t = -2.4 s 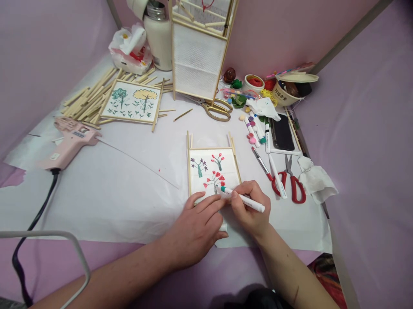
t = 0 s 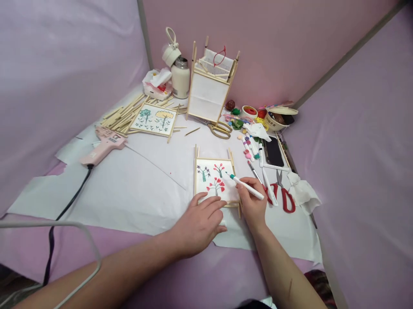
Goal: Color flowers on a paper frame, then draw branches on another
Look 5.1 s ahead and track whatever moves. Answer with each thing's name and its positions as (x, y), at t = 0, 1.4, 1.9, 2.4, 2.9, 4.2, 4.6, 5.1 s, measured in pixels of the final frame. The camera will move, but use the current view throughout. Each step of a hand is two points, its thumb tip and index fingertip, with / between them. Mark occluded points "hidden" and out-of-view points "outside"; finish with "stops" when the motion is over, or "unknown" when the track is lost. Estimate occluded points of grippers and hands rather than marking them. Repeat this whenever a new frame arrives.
white marker with green band: (246, 186) (236, 188) (236, 189) (237, 190) (237, 190) (243, 191) (270, 193) (265, 210)
white marker cap: hidden hidden hidden hidden hidden hidden (223, 240) (213, 203)
left hand: (225, 226)/(219, 224) (224, 223)/(219, 222) (223, 222)/(219, 222) (224, 223)/(219, 222) (224, 222)/(218, 222) (224, 221)/(219, 222) (230, 243)/(219, 239) (213, 200)/(214, 202)
right hand: (240, 185)/(241, 182) (231, 186)/(231, 189) (232, 187)/(231, 189) (233, 187)/(232, 191) (233, 187)/(233, 191) (238, 188)/(237, 192) (265, 189)/(266, 188) (274, 209)/(266, 209)

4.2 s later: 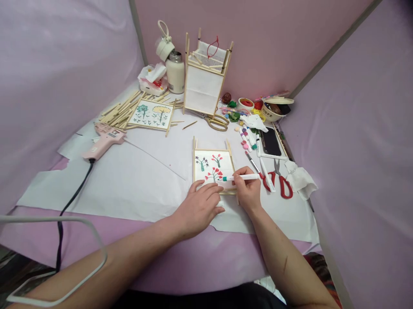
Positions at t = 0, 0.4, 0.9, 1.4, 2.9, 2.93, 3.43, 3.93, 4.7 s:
white marker with green band: (240, 178) (266, 177) (261, 193) (245, 196) (246, 168) (246, 168) (252, 167) (258, 162) (258, 166)
stick-framed paper with red flower drawings: (214, 170) (214, 170) (214, 170) (214, 170) (217, 169) (217, 169) (220, 161) (212, 156) (148, 111)
white marker cap: hidden (221, 220) (211, 190) (213, 190) (228, 156) (228, 156) (235, 154) (246, 153) (244, 158)
left hand: (222, 206)/(218, 208) (227, 222)/(217, 220) (211, 187)/(212, 190) (214, 190)/(214, 189) (198, 178)/(200, 163) (198, 179)/(200, 163) (201, 171)/(190, 147) (194, 164)/(195, 154) (134, 103)/(131, 103)
right hand: (235, 175)/(234, 179) (260, 173)/(261, 172) (268, 189)/(260, 190) (247, 195)/(244, 193) (254, 169)/(247, 165) (254, 169)/(248, 166) (265, 169)/(257, 165) (276, 168)/(268, 163) (277, 168)/(268, 166)

